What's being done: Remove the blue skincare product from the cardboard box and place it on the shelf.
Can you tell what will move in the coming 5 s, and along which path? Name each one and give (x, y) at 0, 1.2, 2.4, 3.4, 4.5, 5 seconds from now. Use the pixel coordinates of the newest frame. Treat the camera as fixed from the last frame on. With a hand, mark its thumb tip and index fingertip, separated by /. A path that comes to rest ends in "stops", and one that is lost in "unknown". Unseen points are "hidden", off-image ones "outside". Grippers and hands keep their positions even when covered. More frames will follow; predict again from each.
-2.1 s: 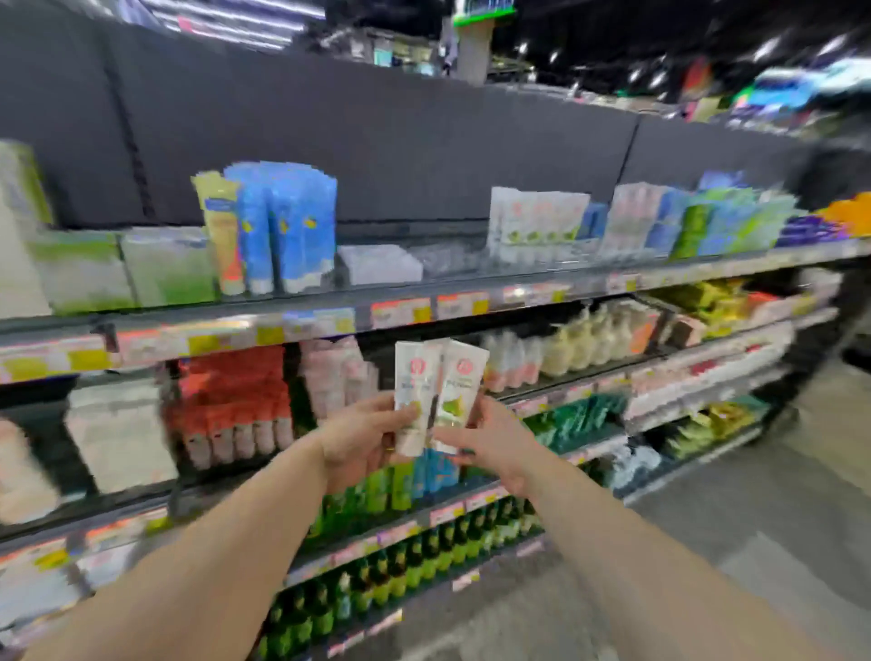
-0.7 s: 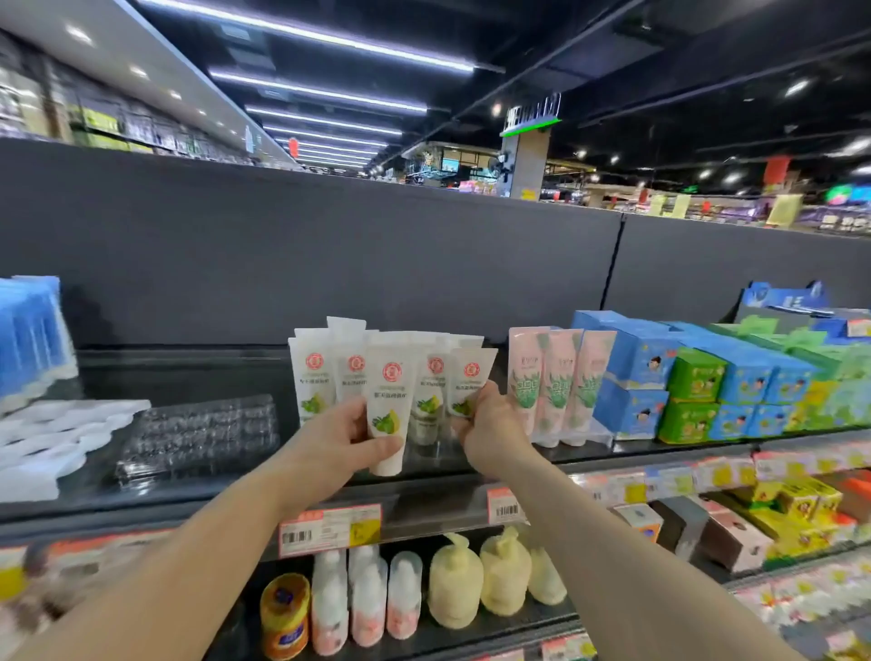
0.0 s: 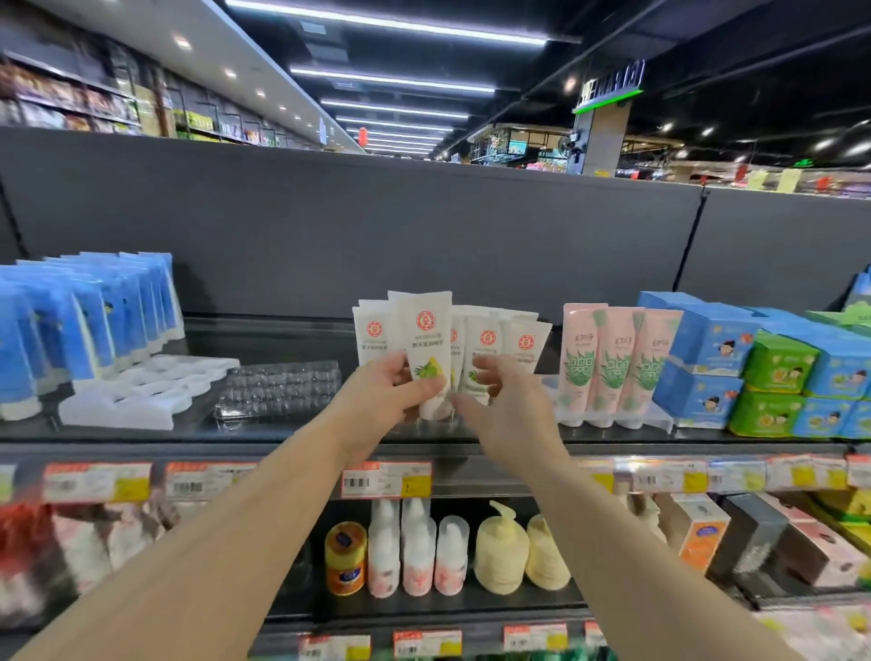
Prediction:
white tube with green leaf print: (429, 354) (372, 365) hidden hidden hidden hidden
left hand: (440, 380)/(445, 357) (368, 393)/(374, 385) unknown
right hand: (455, 386)/(475, 348) (365, 406)/(372, 387) unknown

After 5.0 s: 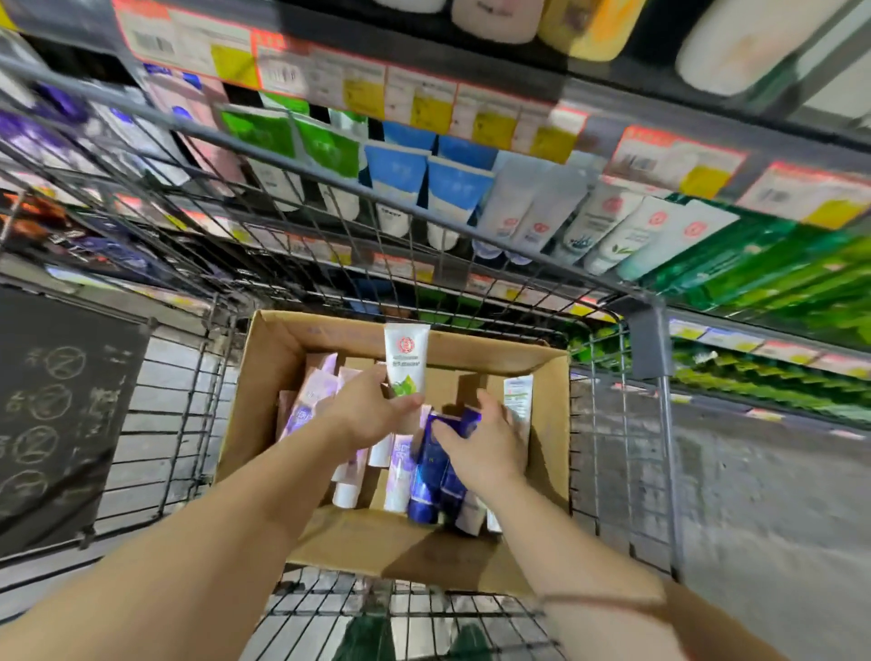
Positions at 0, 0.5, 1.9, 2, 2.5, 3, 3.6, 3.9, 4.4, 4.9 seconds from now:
white tube with green leaf print: (406, 368) (395, 398) hidden hidden hidden hidden hidden hidden hidden hidden
left hand: (422, 396)/(409, 397) (413, 413)/(389, 411) unknown
right hand: (440, 422)/(478, 393) (507, 428)/(521, 398) unknown

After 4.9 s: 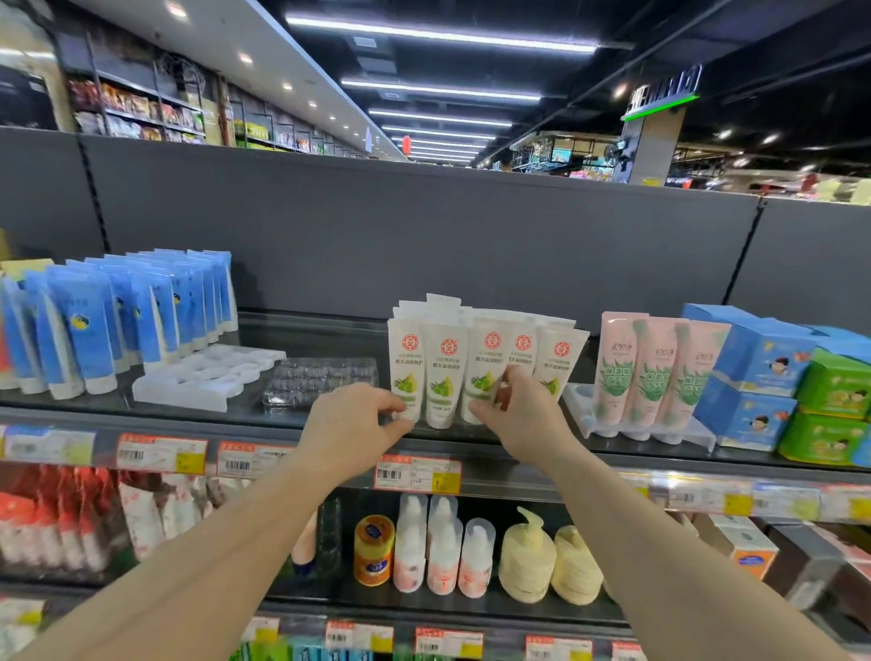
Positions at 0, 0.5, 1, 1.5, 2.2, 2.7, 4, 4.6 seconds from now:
left hand: (415, 413)/(409, 397) (421, 426)/(412, 405) (398, 426)/(387, 399) outside outside outside outside outside
right hand: (471, 402)/(481, 380) (469, 414)/(483, 394) (483, 411)/(506, 385) outside outside outside outside outside

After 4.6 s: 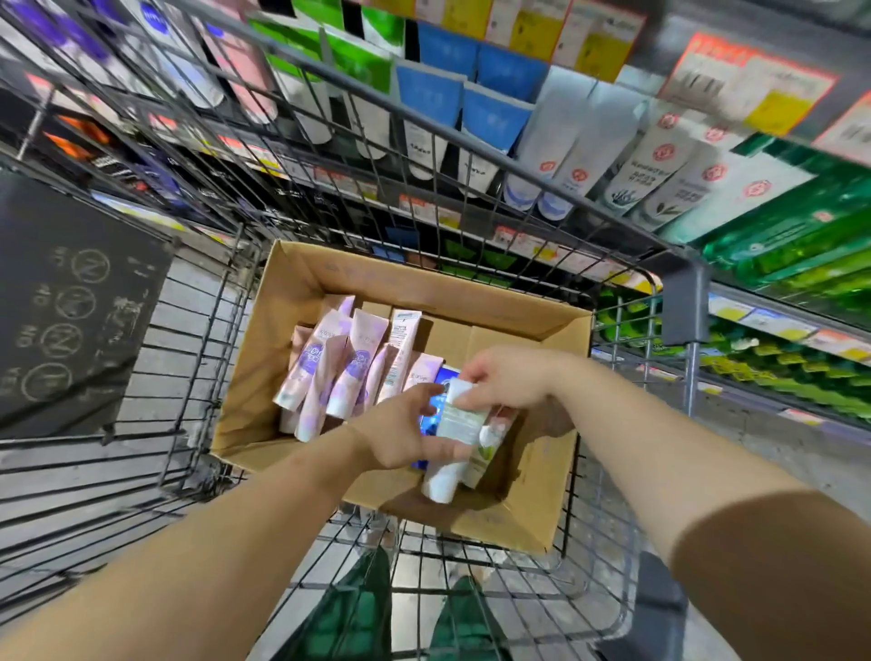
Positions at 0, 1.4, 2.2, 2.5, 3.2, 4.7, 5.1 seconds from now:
white tube with green leaf print: (455, 439) (619, 176) hidden hidden hidden hidden hidden
white tube with green leaf print: (489, 444) (651, 239) hidden hidden hidden hidden hidden
left hand: (464, 449)/(448, 400) (624, 216)/(622, 231) unknown
right hand: (454, 400)/(464, 402) (592, 281)/(583, 247) unknown

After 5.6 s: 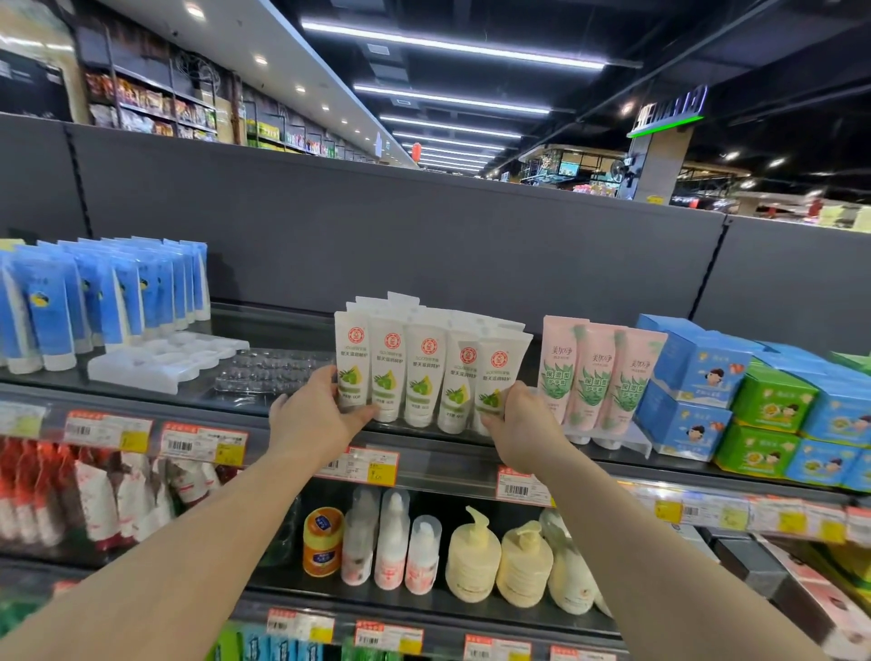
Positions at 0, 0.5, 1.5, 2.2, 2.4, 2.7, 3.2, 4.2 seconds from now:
left hand: (375, 401)/(347, 372) (373, 397)/(346, 373) (376, 389)/(341, 351) (478, 325)/(467, 340) (481, 324)/(470, 337) (464, 309)/(459, 337) (344, 291)/(349, 297) (382, 316)/(386, 312)
right hand: (483, 411)/(497, 403) (487, 389)/(510, 392) (475, 383)/(500, 381) (490, 390)/(502, 385) (490, 391)/(501, 388) (489, 391)/(497, 389) (480, 356)/(502, 338) (418, 311)/(408, 308)

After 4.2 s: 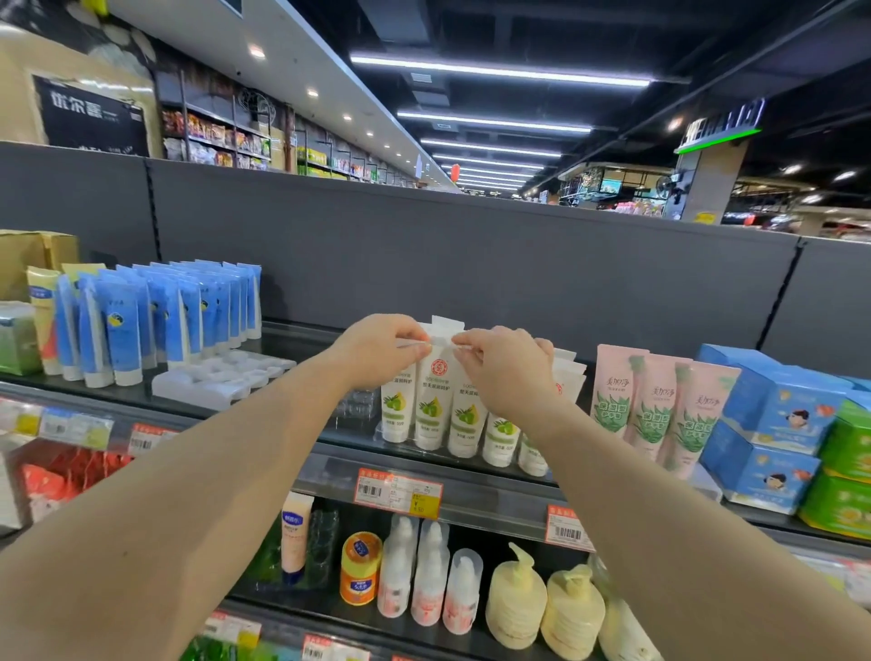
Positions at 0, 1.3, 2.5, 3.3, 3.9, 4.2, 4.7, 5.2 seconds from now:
left hand: (427, 342)/(432, 338) outside outside outside outside outside outside outside
right hand: (464, 339)/(454, 334) outside outside outside outside outside outside outside

